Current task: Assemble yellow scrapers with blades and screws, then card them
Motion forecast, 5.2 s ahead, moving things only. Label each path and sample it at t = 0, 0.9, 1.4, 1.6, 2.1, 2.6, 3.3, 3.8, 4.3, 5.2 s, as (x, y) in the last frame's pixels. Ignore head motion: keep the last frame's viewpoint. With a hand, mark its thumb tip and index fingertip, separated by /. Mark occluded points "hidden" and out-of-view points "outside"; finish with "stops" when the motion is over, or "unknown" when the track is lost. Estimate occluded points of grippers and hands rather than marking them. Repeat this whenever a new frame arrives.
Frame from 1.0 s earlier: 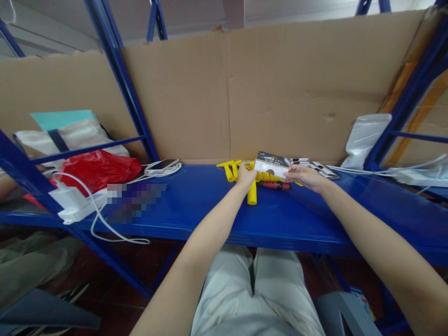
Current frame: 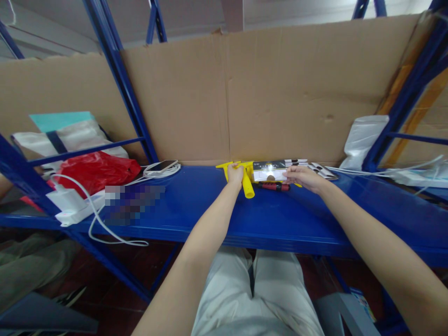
black and white packaging card: (270, 172) (273, 168) (269, 167) (268, 168) (271, 165) (273, 163) (273, 165) (271, 173) (269, 177) (265, 172)
yellow long-handled scraper: (246, 180) (226, 163) (234, 165) (237, 165) (278, 191) (288, 192) (296, 189) (294, 193) (294, 195) (285, 183)
left hand: (242, 167)/(238, 161) (226, 160)/(217, 162) (243, 161)/(231, 158) (246, 161)/(235, 158) (260, 151)/(269, 157) (254, 150)/(267, 156) (272, 166)/(269, 165) (270, 170)/(266, 165) (268, 170)/(267, 173) (260, 167)/(260, 167)
right hand: (279, 174)/(287, 175) (281, 171)/(289, 171) (276, 166)/(284, 169) (276, 166)/(283, 169) (279, 163)/(284, 166) (281, 161)/(286, 164) (285, 159)/(289, 162) (279, 163)/(284, 166) (277, 167)/(280, 170) (271, 181)/(270, 167)

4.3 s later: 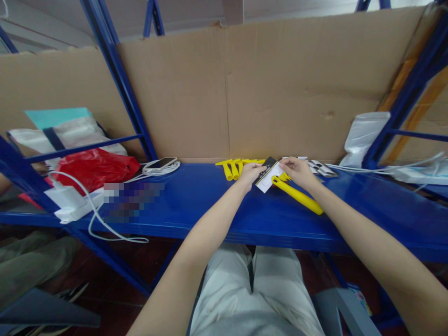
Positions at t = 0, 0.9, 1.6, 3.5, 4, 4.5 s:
black and white packaging card: (268, 175) (264, 169) (262, 164) (375, 184) (375, 181) (376, 179)
yellow long-handled scraper: (293, 192) (284, 181) (278, 171) (437, 208) (434, 203) (432, 198)
left hand: (268, 167)/(266, 170) (259, 164)/(260, 165) (258, 159)/(255, 161) (258, 165)/(257, 165) stops
right hand: (276, 164)/(280, 167) (270, 178)/(269, 164) (275, 174)/(267, 175) (386, 187)/(392, 184) unknown

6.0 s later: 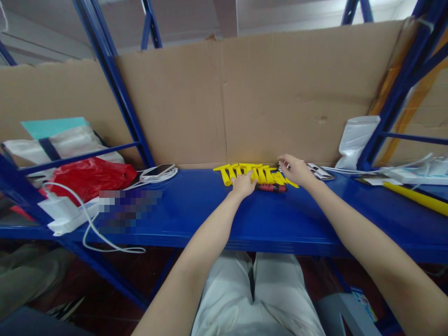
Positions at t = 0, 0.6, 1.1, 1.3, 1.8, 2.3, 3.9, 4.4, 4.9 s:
yellow long-handled scraper: hidden (254, 162) (272, 166) (266, 168) (246, 180) (247, 181) stops
left hand: (255, 180)/(252, 171) (250, 166)/(250, 161) (264, 177)/(265, 166) (261, 177)/(260, 171) (257, 176)/(254, 174) (256, 180)/(255, 177) (258, 178)/(255, 177) stops
right hand: (281, 162)/(275, 159) (281, 164)/(281, 158) (292, 155)/(290, 151) (282, 161)/(280, 157) (267, 176)/(261, 172) (269, 181)/(261, 180) unknown

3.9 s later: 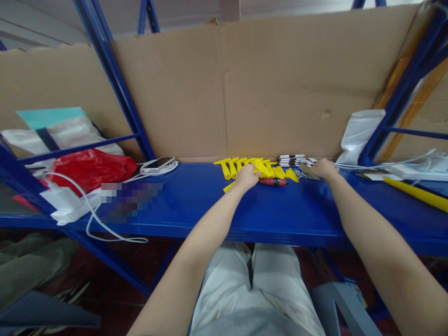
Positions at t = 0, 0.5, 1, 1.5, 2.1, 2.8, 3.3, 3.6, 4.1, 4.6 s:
yellow long-handled scraper: (249, 175) (249, 175) (250, 175) (250, 175) (252, 175) (258, 180) stops
silver metal blade: hidden (271, 164) (266, 163) (266, 163) (267, 164) (278, 171) stops
left hand: (258, 172)/(256, 171) (259, 173)/(256, 171) (259, 170)/(258, 169) (261, 169)/(265, 163) (262, 171)/(266, 165) (272, 177)/(280, 171) (268, 174)/(274, 167) stops

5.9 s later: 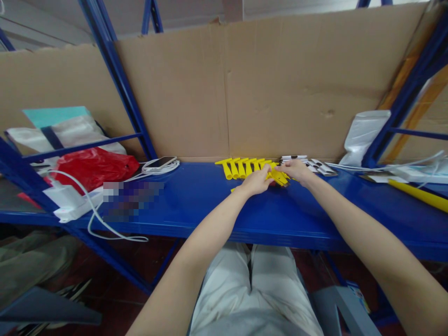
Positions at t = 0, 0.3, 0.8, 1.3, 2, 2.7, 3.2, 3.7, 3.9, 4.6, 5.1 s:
small silver screw: hidden hidden hidden hidden hidden hidden hidden hidden (304, 175) (277, 168) (275, 170)
left hand: (272, 179)/(272, 172) (272, 178)/(275, 173) (271, 177)/(275, 174) (271, 177)/(274, 174) (272, 178)/(274, 177) stops
right hand: (269, 166)/(281, 172) (269, 167)/(282, 171) (282, 159)/(289, 165) (306, 177)/(304, 180) (311, 177)/(308, 179) (304, 180)/(304, 183) (306, 181)/(304, 183) (302, 178)/(302, 180) (304, 177)/(304, 182) (278, 168)/(276, 170) (277, 170)/(272, 172)

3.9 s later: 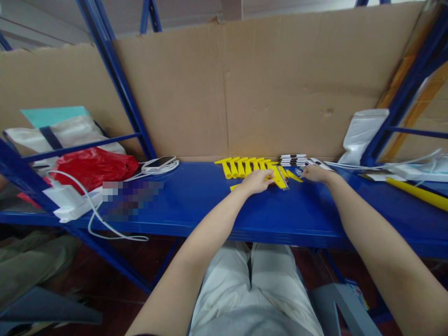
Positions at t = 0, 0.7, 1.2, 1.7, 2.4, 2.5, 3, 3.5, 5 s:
small silver screw: (303, 174) (276, 167) (274, 169) (277, 170) (277, 170) (277, 170) hidden hidden hidden
left hand: (273, 181)/(273, 180) (273, 181)/(275, 179) (272, 179)/(275, 177) (272, 179)/(275, 177) (272, 178)/(274, 176) (271, 178)/(274, 176) (272, 177)/(274, 177) (271, 175)/(272, 166) (268, 181)/(274, 174)
right hand: (303, 176)/(303, 181) (277, 167)/(275, 169) (276, 169)/(272, 171) (280, 170)/(277, 176) (282, 169)/(274, 174) (282, 169)/(274, 173) (282, 164)/(277, 163) (278, 169)/(273, 160) (306, 177)/(302, 179)

